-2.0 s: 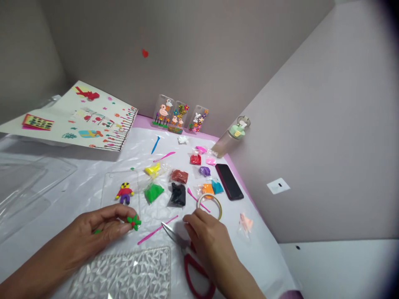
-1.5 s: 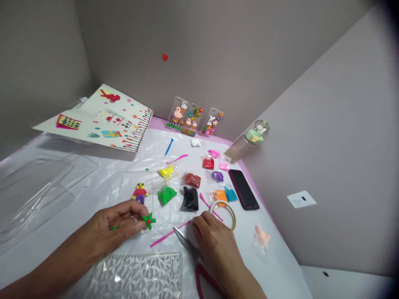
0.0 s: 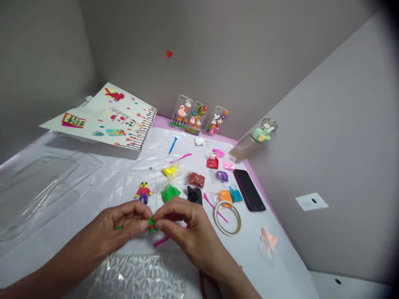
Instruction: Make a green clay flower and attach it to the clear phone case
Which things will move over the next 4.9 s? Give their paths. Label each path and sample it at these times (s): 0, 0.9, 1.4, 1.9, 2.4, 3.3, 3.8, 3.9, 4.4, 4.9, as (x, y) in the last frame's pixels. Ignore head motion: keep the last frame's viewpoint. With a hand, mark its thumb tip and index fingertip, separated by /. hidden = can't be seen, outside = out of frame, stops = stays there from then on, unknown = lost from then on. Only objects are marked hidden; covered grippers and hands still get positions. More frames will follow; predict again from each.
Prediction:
green clay flower with red center: (152, 225) (153, 217) (151, 221) (151, 221) (151, 222) (155, 223) (154, 224) (154, 226) (154, 223) (150, 216)
left hand: (153, 219)/(151, 223) (149, 211)/(149, 216) (147, 216)/(142, 216) (143, 221)/(140, 220) (143, 220)/(141, 219) (146, 224)/(146, 221) (150, 224)/(147, 225) (151, 224)/(146, 226) (150, 226)/(146, 225) (145, 215)/(142, 214)
right hand: (152, 223)/(148, 225) (150, 220)/(154, 221) (148, 224)/(154, 223) (149, 224)/(153, 222) (149, 223)/(154, 224) (152, 225)/(160, 217) (157, 218)/(158, 219) stops

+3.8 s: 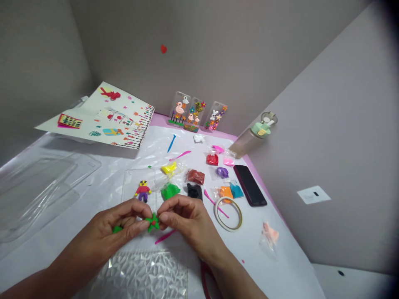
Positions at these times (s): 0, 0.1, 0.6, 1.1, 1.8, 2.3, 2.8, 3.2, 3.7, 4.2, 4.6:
green clay flower with red center: (153, 222) (154, 224) (154, 221) (150, 214) (152, 217) (153, 216) (154, 213) (151, 218) stops
small lump of green clay: (117, 229) (118, 230) (117, 229) (113, 226) (114, 228) (115, 228) (110, 224) (112, 225) stops
left hand: (150, 222)/(147, 223) (150, 222)/(146, 224) (150, 224)/(147, 223) (145, 213)/(142, 212) (147, 218)/(143, 217) (148, 216)/(144, 218) (145, 207)/(143, 206) (142, 215)/(141, 216) (146, 216)/(144, 217) stops
right hand: (155, 215)/(158, 217) (152, 221)/(158, 218) (149, 224)/(156, 219) (148, 220)/(158, 219) (148, 221)/(158, 218) (154, 217)/(152, 222) (156, 215)/(154, 219) (150, 219)/(151, 218) (151, 220)/(150, 219) (152, 219)/(154, 221) (149, 221)/(156, 219)

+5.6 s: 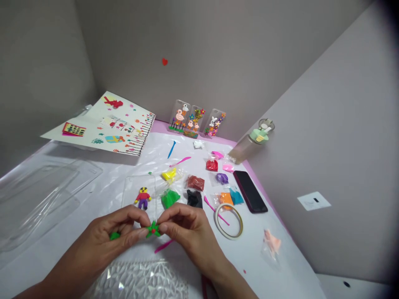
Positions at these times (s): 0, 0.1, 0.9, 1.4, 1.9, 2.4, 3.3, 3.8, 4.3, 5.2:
green clay flower with red center: (153, 230) (154, 230) (154, 237) (152, 234) (134, 212) (152, 230) (149, 228) stops
pink sculpting tool: (216, 212) (216, 212) (216, 212) (216, 212) (216, 212) (216, 212) (216, 212) (216, 212) (215, 207) (215, 186)
small lump of green clay: (115, 236) (114, 235) (114, 234) (114, 234) (95, 212) hidden hidden hidden hidden hidden
roll of tape: (229, 221) (229, 221) (229, 221) (229, 221) (229, 221) (229, 221) (229, 221) (229, 221) (225, 216) (219, 208)
right hand: (152, 228)/(157, 225) (151, 231)/(157, 226) (150, 231)/(156, 230) (154, 227)/(156, 222) (165, 210)/(163, 216) (167, 208)/(165, 213) (175, 234)/(174, 241) (216, 200)/(212, 206) (222, 211)/(218, 213) (214, 184)/(217, 185)

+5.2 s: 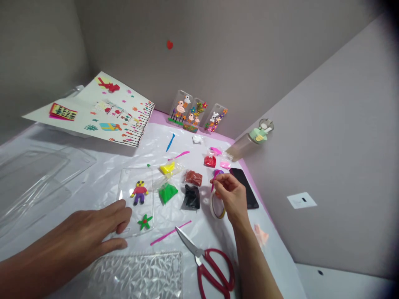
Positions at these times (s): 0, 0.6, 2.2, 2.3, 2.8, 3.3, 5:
pink sculpting tool: (214, 183) (197, 195) (168, 207) (168, 207) (167, 212) (175, 204) (170, 209)
left hand: (118, 234)/(112, 238) (121, 241)/(113, 240) (116, 234)/(109, 238) (115, 235)/(108, 240) (117, 233)/(108, 240) (117, 236)/(107, 240) (136, 222)/(138, 231)
right hand: (212, 180)/(215, 182) (182, 194)/(183, 187) (164, 208)/(161, 216) (165, 209)/(161, 217) (165, 215)/(157, 222) (167, 206)/(164, 214) (161, 213)/(159, 219)

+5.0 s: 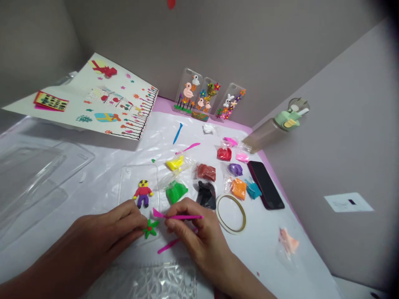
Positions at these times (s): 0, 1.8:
pink sculpting tool: (178, 217) (169, 225)
left hand: (141, 226)/(145, 234) (135, 233)/(138, 230)
right hand: (168, 220)/(166, 227) (165, 224)/(166, 236)

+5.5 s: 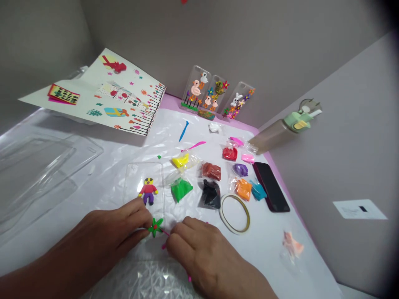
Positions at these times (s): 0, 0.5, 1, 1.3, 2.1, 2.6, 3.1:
pink sculpting tool: (169, 236) (182, 253) (174, 257) (173, 261) (187, 238) (173, 236) (170, 237)
left hand: (145, 225)/(142, 238) (144, 225)/(143, 237) (144, 226)/(142, 239) (143, 227)/(143, 239) (143, 228)/(143, 237) (137, 233)/(143, 230) (138, 233)/(144, 229)
right hand: (174, 243)/(170, 261) (167, 250)/(177, 260) (161, 255)/(169, 264) (159, 255)/(166, 267) (176, 238)/(177, 246) (167, 238)/(163, 244) (167, 239)/(164, 247)

